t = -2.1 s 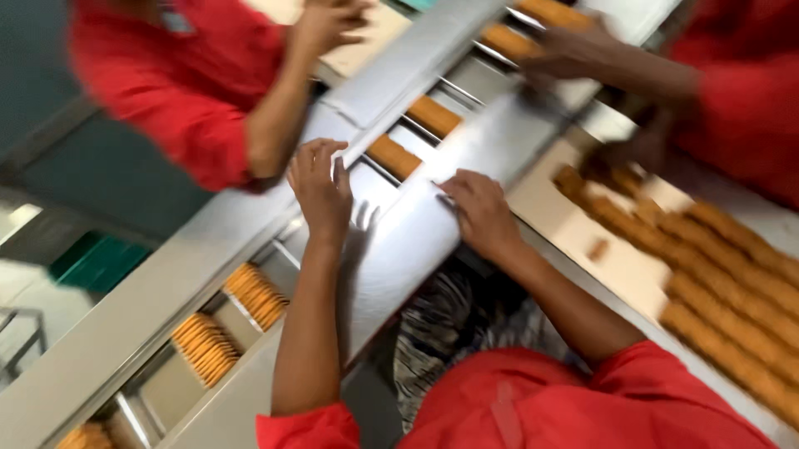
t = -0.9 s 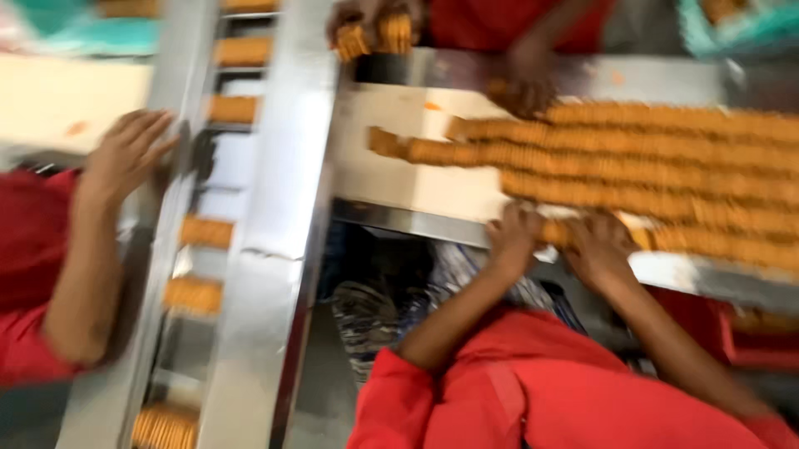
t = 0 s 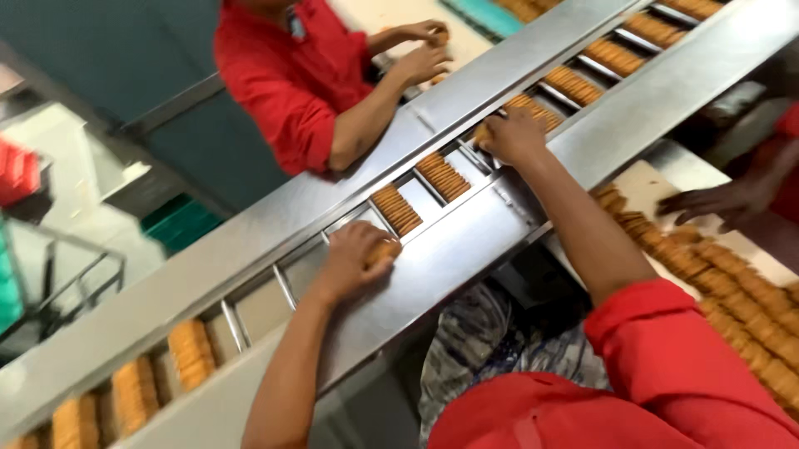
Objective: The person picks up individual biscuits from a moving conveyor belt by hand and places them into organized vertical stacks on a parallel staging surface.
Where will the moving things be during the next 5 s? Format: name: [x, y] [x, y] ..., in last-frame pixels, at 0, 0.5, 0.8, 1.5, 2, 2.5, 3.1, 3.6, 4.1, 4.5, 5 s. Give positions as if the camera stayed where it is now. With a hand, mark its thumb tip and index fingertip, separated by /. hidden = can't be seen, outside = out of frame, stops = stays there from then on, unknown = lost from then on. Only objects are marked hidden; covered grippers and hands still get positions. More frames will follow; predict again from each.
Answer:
stack of golden biscuits: [763, 363] [763, 363] [763, 363] [670, 313] [375, 282] hidden hidden hidden hidden hidden hidden
stack of golden biscuits: outside outside outside [726, 342] [447, 278] [303, 324] hidden hidden hidden hidden hidden
left hand: [390, 266]/[387, 242] [517, 295]/[531, 266] [657, 333]/[678, 324] [684, 355]/[696, 314] [397, 296]/[392, 260] [252, 279]/[243, 258] [385, 244]/[387, 226] [517, 304]/[534, 277] outside [598, 439]/[599, 414] [601, 375]/[630, 312]
right hand: [489, 142]/[488, 126] [554, 288]/[558, 253] [700, 394]/[748, 382] [677, 348]/[706, 318] [450, 298]/[431, 264] [314, 346]/[293, 336] [424, 185]/[425, 153] [530, 296]/[526, 267] [510, 374]/[497, 356] [518, 318]/[520, 308] [493, 345]/[491, 343]

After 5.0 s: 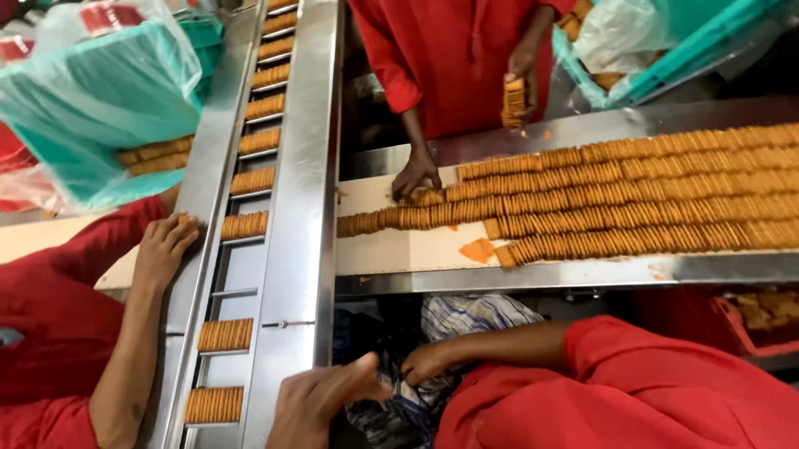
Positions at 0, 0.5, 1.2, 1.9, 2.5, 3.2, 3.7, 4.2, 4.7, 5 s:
stack of golden biscuits: [533, 249] [533, 249] [535, 231] [312, 376] outside hidden hidden hidden hidden hidden
stack of golden biscuits: [581, 244] [581, 244] [571, 213] [286, 412] outside hidden hidden hidden hidden hidden
stack of golden biscuits: hidden hidden hidden hidden hidden hidden [432, 216] [460, 219] [474, 224] [445, 229]
stack of golden biscuits: hidden hidden hidden hidden hidden hidden [479, 215] [512, 210] [513, 212] [481, 217]
left hand: [375, 429]/[365, 345] [468, 286]/[449, 248] [552, 266]/[534, 232] [376, 323]/[358, 297] outside outside unknown
right hand: [411, 384]/[412, 381] [498, 304]/[486, 271] [570, 262]/[564, 230] [393, 317]/[363, 288] [264, 423]/outside [106, 388]/[93, 371] [385, 335]/[371, 317] [513, 245]/[508, 212] [496, 242]/[492, 212] [484, 239]/[478, 208]

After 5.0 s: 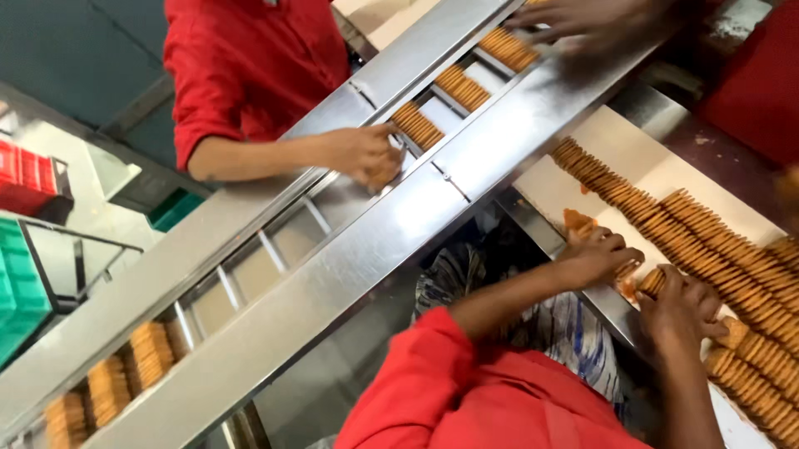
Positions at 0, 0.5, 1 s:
stack of golden biscuits: [612, 259] [354, 179] [364, 151]
stack of golden biscuits: [659, 284] [496, 213] [398, 105]
left hand: [618, 297]/[642, 262] [371, 196]/[369, 166] [343, 188]/[348, 174]
right hand: [634, 300]/[663, 272] [506, 242]/[501, 202] [411, 115]/[418, 79]

